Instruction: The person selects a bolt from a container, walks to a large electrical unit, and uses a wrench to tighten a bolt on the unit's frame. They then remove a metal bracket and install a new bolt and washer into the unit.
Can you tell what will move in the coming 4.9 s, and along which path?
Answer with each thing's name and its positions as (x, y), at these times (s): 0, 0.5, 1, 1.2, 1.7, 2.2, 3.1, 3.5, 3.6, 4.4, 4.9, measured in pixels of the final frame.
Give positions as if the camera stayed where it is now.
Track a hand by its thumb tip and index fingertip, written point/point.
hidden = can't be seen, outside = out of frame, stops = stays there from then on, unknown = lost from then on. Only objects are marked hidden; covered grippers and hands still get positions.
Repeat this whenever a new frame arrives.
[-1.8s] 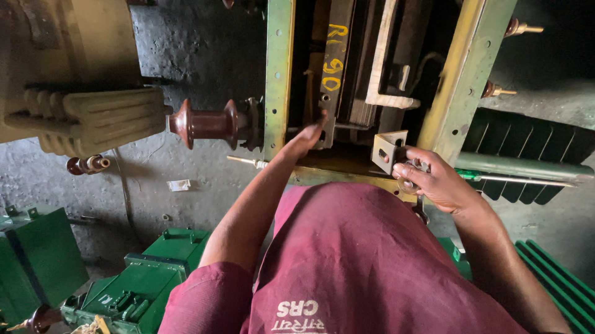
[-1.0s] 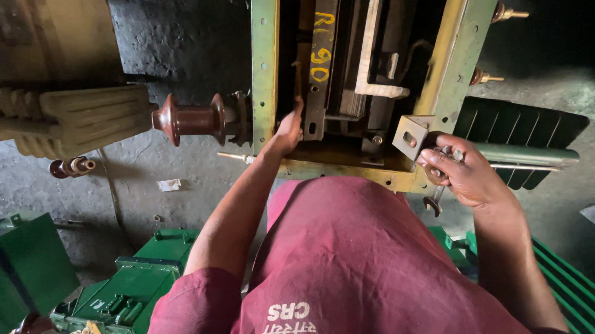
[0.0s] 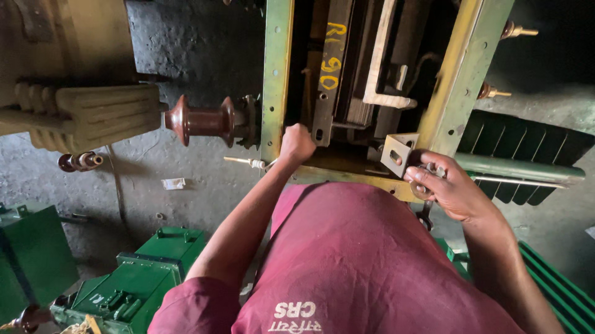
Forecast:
slotted metal angle bracket: (398, 153) (391, 146) (332, 153) (301, 160) (222, 127) outside outside outside outside outside outside
steel open-ended wrench: (429, 201) (425, 192) (376, 189) (339, 200) (240, 185) (221, 64) outside outside outside outside outside
steel bolt: hidden (296, 168) (269, 204) (234, 209) (138, 206) (85, 149) outside outside outside outside outside
flat metal washer: (421, 188) (417, 181) (358, 177) (321, 179) hidden hidden hidden hidden hidden hidden hidden
left hand: (308, 138)/(307, 139) (291, 153)/(294, 156) (275, 204)/(282, 208) (235, 209)/(247, 211) (137, 201)/(151, 205) (88, 144)/(100, 150) outside outside outside outside outside
right hand: (412, 173)/(409, 173) (406, 164)/(403, 153) (341, 170)/(342, 150) (306, 172)/(308, 165) (228, 135)/(237, 143) outside/(239, 8) outside outside outside outside outside

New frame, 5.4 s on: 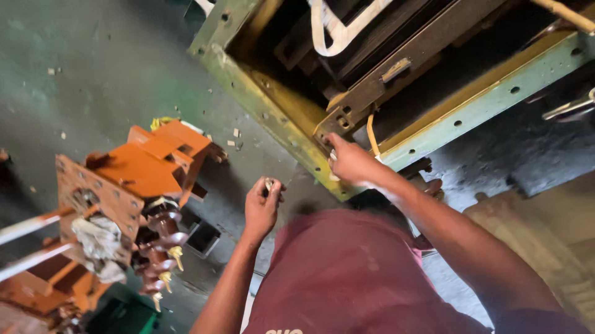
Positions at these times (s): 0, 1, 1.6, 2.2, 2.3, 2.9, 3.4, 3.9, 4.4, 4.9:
steel open-ended wrench: (366, 170) (335, 173) (366, 180) (340, 178) (334, 174) (342, 191) (346, 192) (397, 46) (438, 40) (432, 35)
steel bolt: (269, 185) (233, 144) (263, 140) (302, 160) (300, 158) (288, 142) (274, 133) (266, 128) (257, 128) (261, 126)
flat metal washer: hidden hidden (357, 172) (319, 186) (314, 181) (303, 160) (290, 153) (284, 146) (278, 142) (281, 141)
steel hex nut: hidden hidden hidden hidden hidden hidden (344, 155) (369, 107) (394, 58) (420, 9)
left hand: (279, 185)/(281, 191) (244, 145)/(240, 152) (276, 147)/(275, 146) (313, 174)/(303, 172) (315, 172)/(306, 171) (299, 156)/(292, 155) (288, 148)/(279, 148) (282, 141)/(274, 142) (275, 139)/(267, 139) (279, 138)/(271, 139)
right hand: (330, 161)/(329, 138) (326, 177)/(325, 154) (356, 154)/(349, 153) (325, 167)/(322, 165) (320, 165)/(320, 162) (323, 179)/(321, 169) (333, 155)/(337, 148) (390, 42)/(395, 37) (423, 5)/outside (425, 10)/outside

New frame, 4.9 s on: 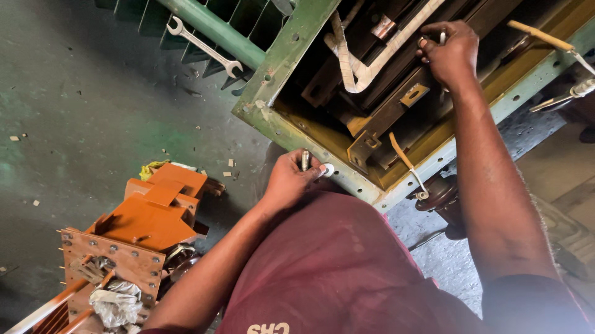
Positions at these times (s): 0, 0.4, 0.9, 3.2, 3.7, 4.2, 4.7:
steel open-ended wrench: (444, 63) (446, 73) (469, 90) (451, 51) stops
steel bolt: (305, 160) (308, 152) (313, 139) (329, 142) (351, 143) (355, 142) (359, 141)
flat metal washer: (326, 170) (332, 163) (337, 149) (353, 153) (364, 156) hidden hidden
left hand: (324, 167)/(316, 170) (327, 160)/(323, 160) (327, 145)/(328, 146) (347, 150)/(342, 151) (366, 152)/(357, 147) (345, 168)/(344, 163) (358, 148)/(364, 137)
right hand: (423, 40)/(424, 30) (428, 41)/(429, 31) (477, 28)/(475, 35) unknown

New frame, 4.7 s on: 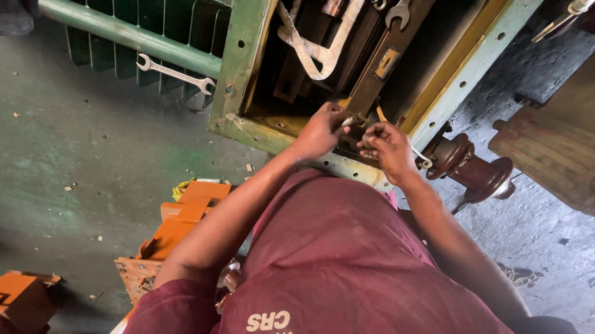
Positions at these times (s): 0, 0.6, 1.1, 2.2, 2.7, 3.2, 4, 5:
slotted metal angle bracket: (355, 125) (356, 124) (356, 123) (325, 118) (323, 115) (340, 126) (345, 125) (352, 132)
steel bolt: (347, 122) (363, 123) (374, 144) hidden (365, 121) hidden hidden (353, 123)
left hand: (347, 130)/(351, 116) (362, 141)/(370, 116) (352, 152)/(350, 148) (325, 144)/(331, 144) (322, 143)/(329, 142) (336, 158)/(343, 155) (341, 153)/(347, 149) (337, 164)/(344, 158)
right hand: (371, 139)/(368, 132) (369, 127)/(363, 123) (380, 140)/(385, 127) (366, 123)/(370, 120) (369, 113)/(366, 110) (363, 112)/(355, 104) (358, 111)/(348, 105) (356, 112)/(346, 113)

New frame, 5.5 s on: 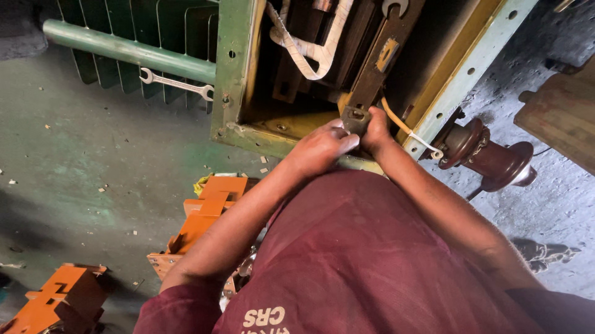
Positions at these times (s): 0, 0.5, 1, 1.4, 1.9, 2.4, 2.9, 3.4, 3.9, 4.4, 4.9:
slotted metal angle bracket: (355, 120) (359, 116) (354, 119) (356, 121) (355, 132) stops
left hand: (351, 144)/(352, 140) (350, 143)/(357, 137) (352, 140)/(351, 140) (343, 142)/(352, 135) (336, 122)/(332, 112) (346, 123)/(340, 113) (342, 125)/(339, 123) (338, 120)/(345, 107) (349, 122)/(358, 111) (354, 117)/(358, 115) (357, 123)/(364, 112)
right hand: (365, 102)/(348, 103) (368, 103)/(357, 100) (372, 101)/(368, 96) (372, 102)/(374, 96) (372, 103)/(375, 97) (371, 100)/(374, 95) (377, 91)/(369, 88) (382, 86)/(373, 83) (381, 84)/(370, 78) (385, 81)/(372, 78) (369, 129)/(369, 124)

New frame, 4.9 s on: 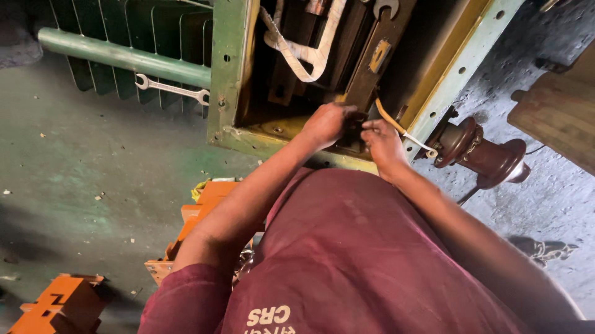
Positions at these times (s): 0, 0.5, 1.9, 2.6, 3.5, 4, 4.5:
left hand: (352, 124)/(358, 113) (346, 124)/(357, 114) (347, 120)/(345, 110) (339, 122)/(347, 110) outside (355, 47)/(358, 37) (341, 122)/(348, 117)
right hand: (364, 130)/(364, 125) (354, 126)/(359, 120) (362, 93)/(351, 100) (365, 92)/(349, 98) (360, 90)/(354, 90) (360, 94)/(358, 96) (361, 98)/(353, 106)

